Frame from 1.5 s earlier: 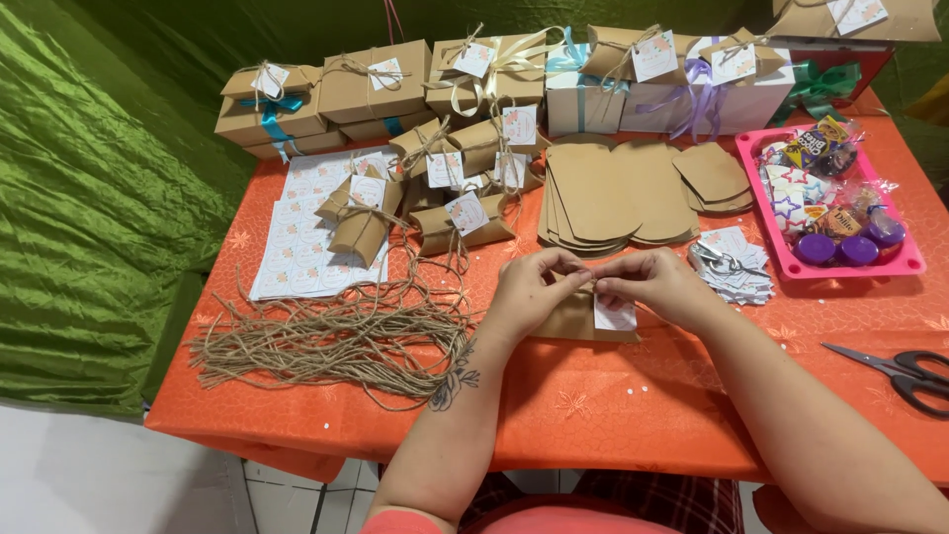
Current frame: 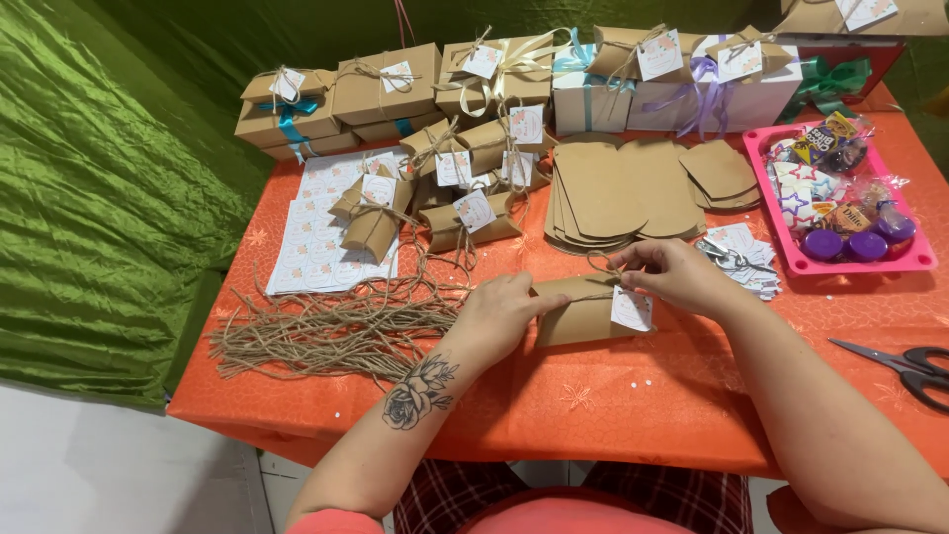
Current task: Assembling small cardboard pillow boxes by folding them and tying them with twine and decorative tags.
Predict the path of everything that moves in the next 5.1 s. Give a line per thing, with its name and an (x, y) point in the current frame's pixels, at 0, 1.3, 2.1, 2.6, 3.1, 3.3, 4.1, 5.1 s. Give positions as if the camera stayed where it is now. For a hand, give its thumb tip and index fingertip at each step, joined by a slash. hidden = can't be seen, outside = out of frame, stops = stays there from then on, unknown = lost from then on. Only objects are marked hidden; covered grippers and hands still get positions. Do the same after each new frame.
left hand: (531, 306)/(560, 303) (595, 279)/(593, 240) (578, 297)/(580, 281) (575, 290)/(577, 284) (575, 294)/(573, 291) (575, 292)/(577, 290) (561, 292)/(567, 284) (543, 277)/(548, 268)
right hand: (626, 277)/(612, 270) (593, 296)/(588, 254) (592, 297)/(583, 256) (590, 296)/(583, 260) (598, 305)/(590, 302) (593, 308)/(591, 305) (603, 310)/(622, 310) (624, 343)/(636, 337)

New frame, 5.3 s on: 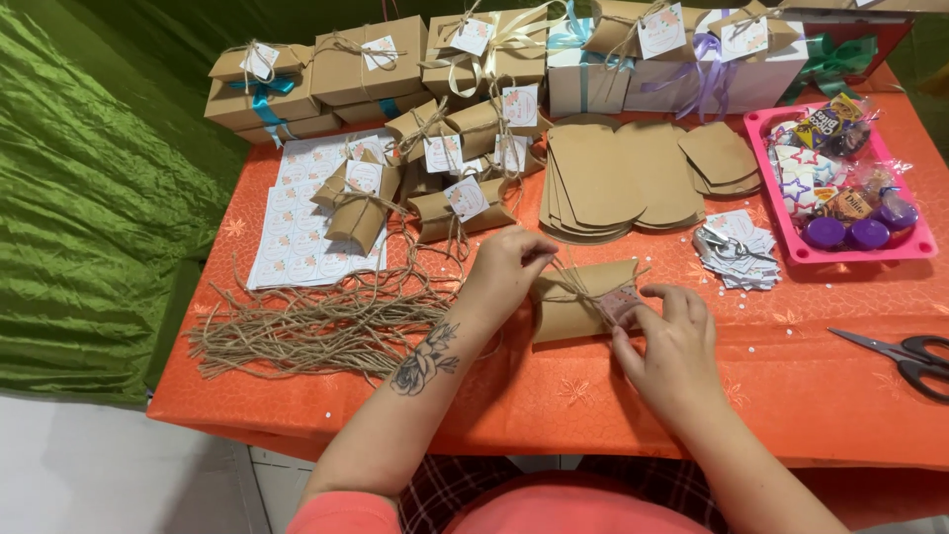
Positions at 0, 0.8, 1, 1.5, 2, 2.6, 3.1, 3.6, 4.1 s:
left hand: (547, 254)/(554, 248) (561, 247)/(569, 233) (563, 265)/(566, 257) (570, 313)/(585, 286) (581, 310)/(585, 286) (589, 320)/(588, 288) (593, 334)/(574, 310) (587, 328)/(578, 323) (590, 330)/(583, 325)
right hand: (619, 333)/(629, 332) (599, 345)/(614, 340) (638, 313)/(653, 312) (603, 273)/(592, 266) (638, 306)/(635, 285) (625, 326)/(653, 345) (569, 269)/(595, 262) (565, 274)/(583, 272) (570, 264)/(582, 265)

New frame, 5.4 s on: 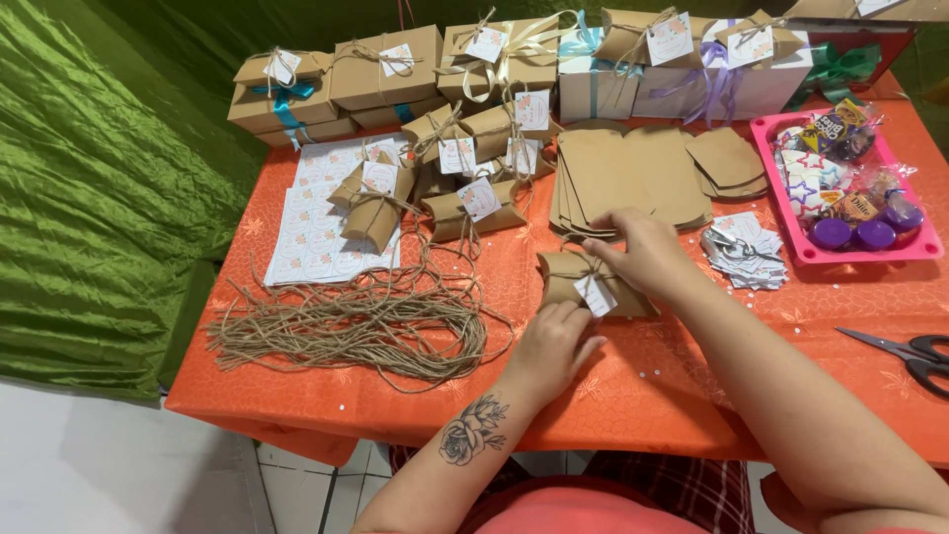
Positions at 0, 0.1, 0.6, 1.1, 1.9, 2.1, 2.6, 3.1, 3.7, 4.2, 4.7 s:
left hand: (602, 340)/(589, 325) (592, 326)/(590, 318) (592, 306)/(594, 280) (605, 292)/(597, 268) (590, 300)/(595, 271) (584, 295)/(589, 263) (575, 286)/(588, 263) (576, 283)/(589, 268) stops
right hand: (589, 244)/(594, 231) (607, 244)/(610, 231) (613, 290)/(611, 269) (609, 287)/(620, 247) (625, 290)/(645, 258) (698, 250)/(720, 233) (716, 243)/(723, 242) stops

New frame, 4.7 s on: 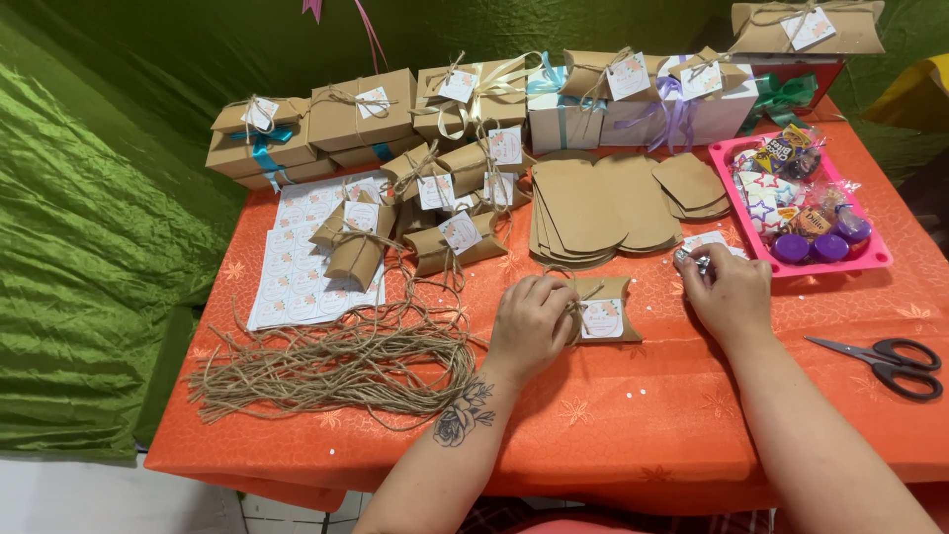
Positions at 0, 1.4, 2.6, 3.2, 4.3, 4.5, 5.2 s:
kraft pillow box with twine and tag: (584, 310) (586, 311) (587, 311) (288, 226) (288, 257) stops
left hand: (565, 311)/(574, 299) (576, 315)/(572, 286) (562, 346)/(569, 277) (301, 270)/(246, 216) (410, 228)/(359, 182) (576, 286)/(549, 230) (595, 303)/(601, 269)
right hand: (685, 263)/(690, 261) (684, 262)/(692, 260) (669, 275)/(671, 270) (665, 280)/(667, 271) (664, 287)/(664, 278) (661, 288)/(667, 284) (683, 200)/(696, 192)

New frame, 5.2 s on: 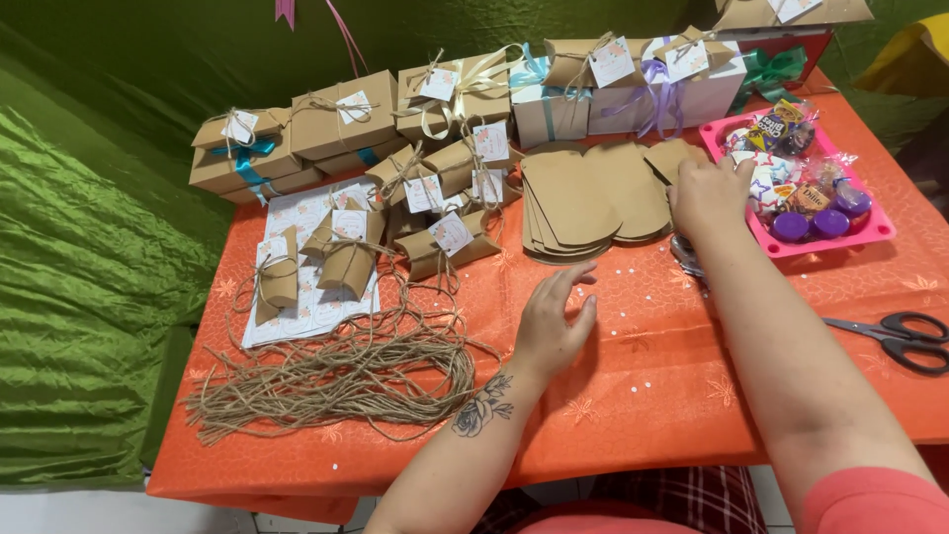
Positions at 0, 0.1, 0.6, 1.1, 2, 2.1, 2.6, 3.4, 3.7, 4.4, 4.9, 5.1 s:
small plain kraft pillow box: (675, 162) (676, 161) (574, 254) (564, 273) (532, 293) (530, 298) (544, 301) (557, 307) (556, 313) (550, 295) (567, 279) (568, 279)
left hand: (591, 300)/(594, 265) (590, 297)/(593, 263) (544, 277)/(552, 230) (576, 292)/(558, 244) (497, 283)/(558, 259) (480, 283)/(560, 265) (509, 279)/(571, 288) (519, 280)/(591, 286) (514, 278)/(587, 286) (533, 279)/(549, 267) (560, 278)/(565, 262) (557, 276)/(566, 262)
right hand: (675, 187)/(688, 178) (679, 182)/(691, 181) (603, 256)/(593, 250) (570, 323)/(565, 266) (572, 291)/(575, 269) (566, 317)/(569, 261) (549, 335)/(555, 276) (558, 318)/(551, 294) (574, 301)/(572, 278) (571, 308)/(563, 287) (595, 272)/(582, 257) (588, 276)/(578, 262)

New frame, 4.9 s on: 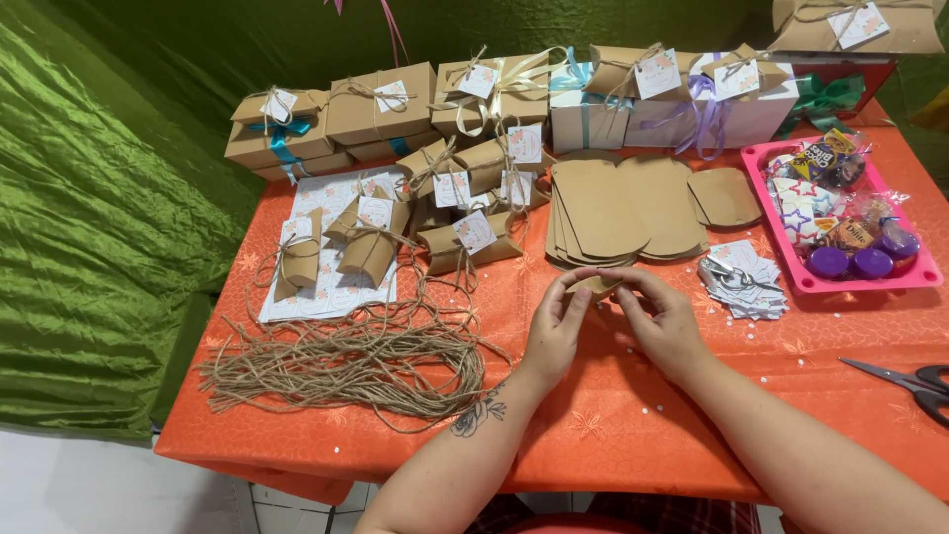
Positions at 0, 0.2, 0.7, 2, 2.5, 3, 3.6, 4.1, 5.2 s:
small plain kraft pillow box: (593, 292) (593, 293) (597, 285) (587, 296) (603, 298) (609, 306) (603, 301) (594, 289) (589, 295)
dark round candy in clear wrapper: (844, 169) (844, 169) (844, 169) (844, 169) (844, 169) (842, 192) (853, 174) (646, 250) (593, 290)
left hand: (583, 290)/(591, 274) (581, 287)/(592, 274) (587, 290)/(577, 263) (624, 324)/(589, 267) (631, 332)/(600, 268) (636, 339)/(608, 272) (631, 335)/(603, 267) (619, 318)/(587, 259) (616, 321)/(584, 262)
right hand: (620, 287)/(608, 271) (613, 291)/(603, 276) (625, 285)/(617, 271) (753, 201)/(743, 201) (868, 186)/(884, 139) (838, 189)/(850, 186) (865, 153)/(876, 158) (673, 220)/(681, 214) (612, 305)/(604, 288)

